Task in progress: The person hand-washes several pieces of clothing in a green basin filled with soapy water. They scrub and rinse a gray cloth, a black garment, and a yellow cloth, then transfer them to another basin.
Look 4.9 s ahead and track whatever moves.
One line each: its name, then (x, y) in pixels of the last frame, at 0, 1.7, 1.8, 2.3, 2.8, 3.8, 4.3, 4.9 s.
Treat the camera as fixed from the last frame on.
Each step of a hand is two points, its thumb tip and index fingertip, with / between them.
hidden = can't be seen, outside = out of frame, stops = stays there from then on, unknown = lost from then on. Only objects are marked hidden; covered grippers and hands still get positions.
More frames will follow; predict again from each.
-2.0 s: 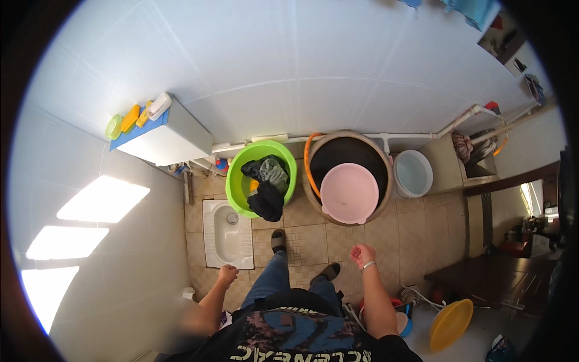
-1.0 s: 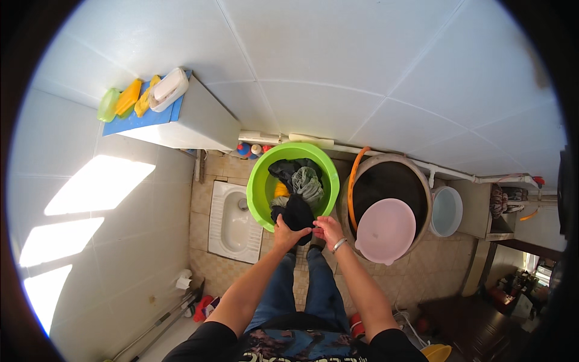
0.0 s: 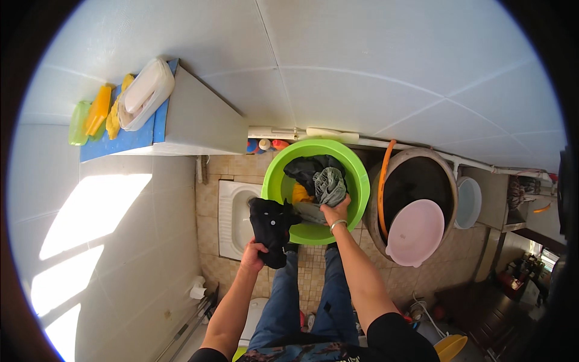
small black cloth: (271, 228) (364, 282) (385, 300) (394, 347) (382, 335) (390, 342) stops
gray patterned cloth: (327, 190) (328, 201) (328, 201) (328, 201) (328, 201) (327, 191) (304, 232) (395, 306)
left hand: (265, 250)/(268, 233) (307, 258)/(309, 248) (308, 254)/(308, 249) (300, 250)/(299, 246) (283, 255)/(283, 252) (310, 207)/(294, 193) (257, 230)/(278, 208) (351, 309)/(370, 288)
right hand: (321, 205)/(346, 192) (350, 285)/(353, 271) (374, 299)/(374, 292) (392, 344)/(389, 342) (378, 337)/(378, 340) (342, 288)/(346, 282) (321, 258)/(312, 250) (368, 301)/(370, 284)

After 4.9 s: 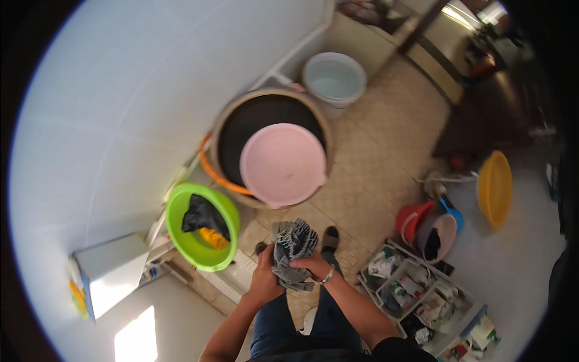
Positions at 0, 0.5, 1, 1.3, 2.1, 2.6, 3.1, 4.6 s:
gray patterned cloth: (293, 252) (447, 241) (454, 241) (441, 237) (438, 228) (438, 228) hidden hidden
charcoal-black garment: (204, 215) (204, 215) (204, 215) (204, 215) (204, 215) (204, 215) (210, 212) (194, 255)
left hand: (291, 280)/(282, 250) (292, 259)/(293, 250) (267, 263)/(266, 257) (270, 266)/(268, 259) (257, 277)/(252, 271) (234, 280)/(231, 275) (226, 279)/(226, 275) (215, 254)/(189, 245)
right hand: (293, 262)/(287, 245) (442, 242)/(439, 241) (455, 248)/(454, 257) (445, 241)/(442, 254) (361, 242)/(361, 237) (232, 243)/(233, 231) (224, 230)/(244, 205) (216, 252)/(209, 252)

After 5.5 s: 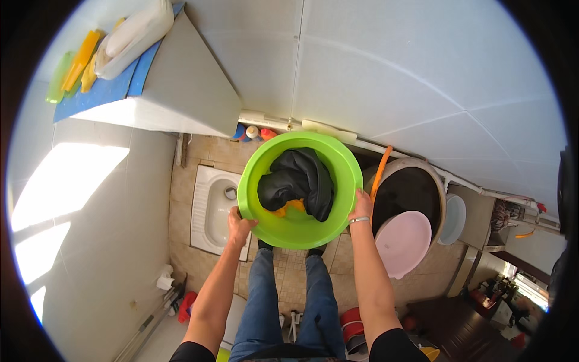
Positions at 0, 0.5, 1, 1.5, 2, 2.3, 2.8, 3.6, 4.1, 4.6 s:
green plastic basin: (300, 190) (301, 189) (303, 187) (301, 186) (293, 197) stops
pink plastic basin: (403, 243) (403, 243) (403, 243) (403, 243) (403, 243) (403, 243) (398, 242) (426, 229) (398, 223) (395, 231)
left hand: (254, 220)/(246, 210) (255, 214)/(247, 204) (255, 216)/(249, 205) (254, 216)/(249, 201) (245, 207)/(239, 190) (256, 237)/(247, 231) (259, 237)/(253, 226) (247, 238)/(231, 232) (248, 248)/(240, 240) (269, 230)/(262, 224)
right hand: (357, 187)/(354, 185) (342, 230)/(346, 222) (325, 206)/(321, 205) (321, 206)/(318, 205) (298, 226)/(295, 224) (325, 260)/(324, 259) (401, 262)/(400, 263) (415, 254)/(437, 241) (385, 249)/(386, 244) (388, 265)/(392, 254)

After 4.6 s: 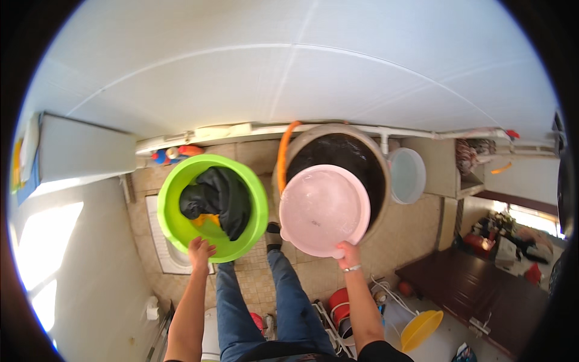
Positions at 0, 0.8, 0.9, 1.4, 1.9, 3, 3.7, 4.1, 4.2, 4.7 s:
charcoal-black garment: (218, 197) (218, 197) (218, 197) (218, 197) (220, 199) (165, 229) (176, 233) (163, 206) stops
yellow cloth: (207, 220) (207, 220) (207, 220) (207, 220) (207, 220) (207, 220) (207, 220) (210, 201) (209, 199) (197, 206)
pink plastic basin: (325, 210) (251, 210) (235, 210) (191, 218) (352, 196) (337, 199) stops
left hand: (206, 240)/(201, 236) (211, 202)/(220, 198) (204, 203)/(214, 196) (204, 201)/(212, 194) (217, 215)/(199, 197) (173, 248)/(173, 226) (210, 224)/(201, 206) (215, 217)/(202, 200) (215, 219)/(206, 201) (190, 195)/(201, 192)
right hand: (338, 245)/(341, 232) (299, 235)/(301, 206) (288, 233)/(294, 199) (246, 227)/(251, 206) (356, 225)/(364, 216) (219, 224)/(222, 212) (243, 222)/(234, 209) (228, 204)/(243, 196) (228, 202)/(240, 195) (196, 228)/(192, 219)

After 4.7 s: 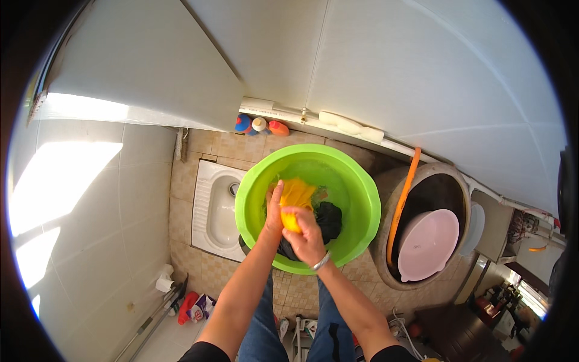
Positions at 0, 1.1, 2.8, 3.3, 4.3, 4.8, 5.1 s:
yellow cloth: (293, 203) (302, 179) (297, 186) (296, 182) (315, 185) (310, 200) (312, 212)
left hand: (279, 183)/(292, 184) (295, 189)/(295, 187) (287, 183)/(297, 180) (291, 199)/(288, 193) (300, 204)/(290, 184) (287, 186)/(303, 185) (283, 198)/(294, 192)
right hand: (286, 230)/(286, 218) (313, 189)/(310, 177) (299, 200)/(307, 198) (314, 191)/(318, 178) (321, 200)/(333, 183) (301, 221)/(308, 210) (320, 219)/(335, 203)

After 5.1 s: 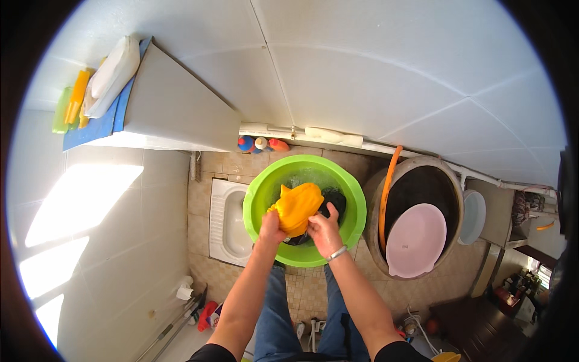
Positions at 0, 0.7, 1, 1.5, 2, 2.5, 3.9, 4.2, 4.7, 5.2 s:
yellow cloth: (297, 207) (299, 231) (287, 237) (282, 231) (267, 232) (264, 240) (361, 285) (382, 345) outside outside
left hand: (281, 204)/(291, 198) (266, 207)/(297, 196) (280, 186)/(298, 203) (295, 196)/(299, 201) (226, 207)/(250, 189) (267, 175)/(268, 203) (304, 209)/(299, 216) (281, 209)/(275, 213) (297, 222)/(291, 223) (303, 218)/(300, 220)
right hand: (309, 215)/(325, 203) (323, 241)/(305, 227) (298, 236)/(284, 236) (273, 242)/(277, 228) (308, 235)/(273, 219) (250, 251)/(257, 236) (347, 308)/(360, 298) (375, 344)/(375, 350) outside outside

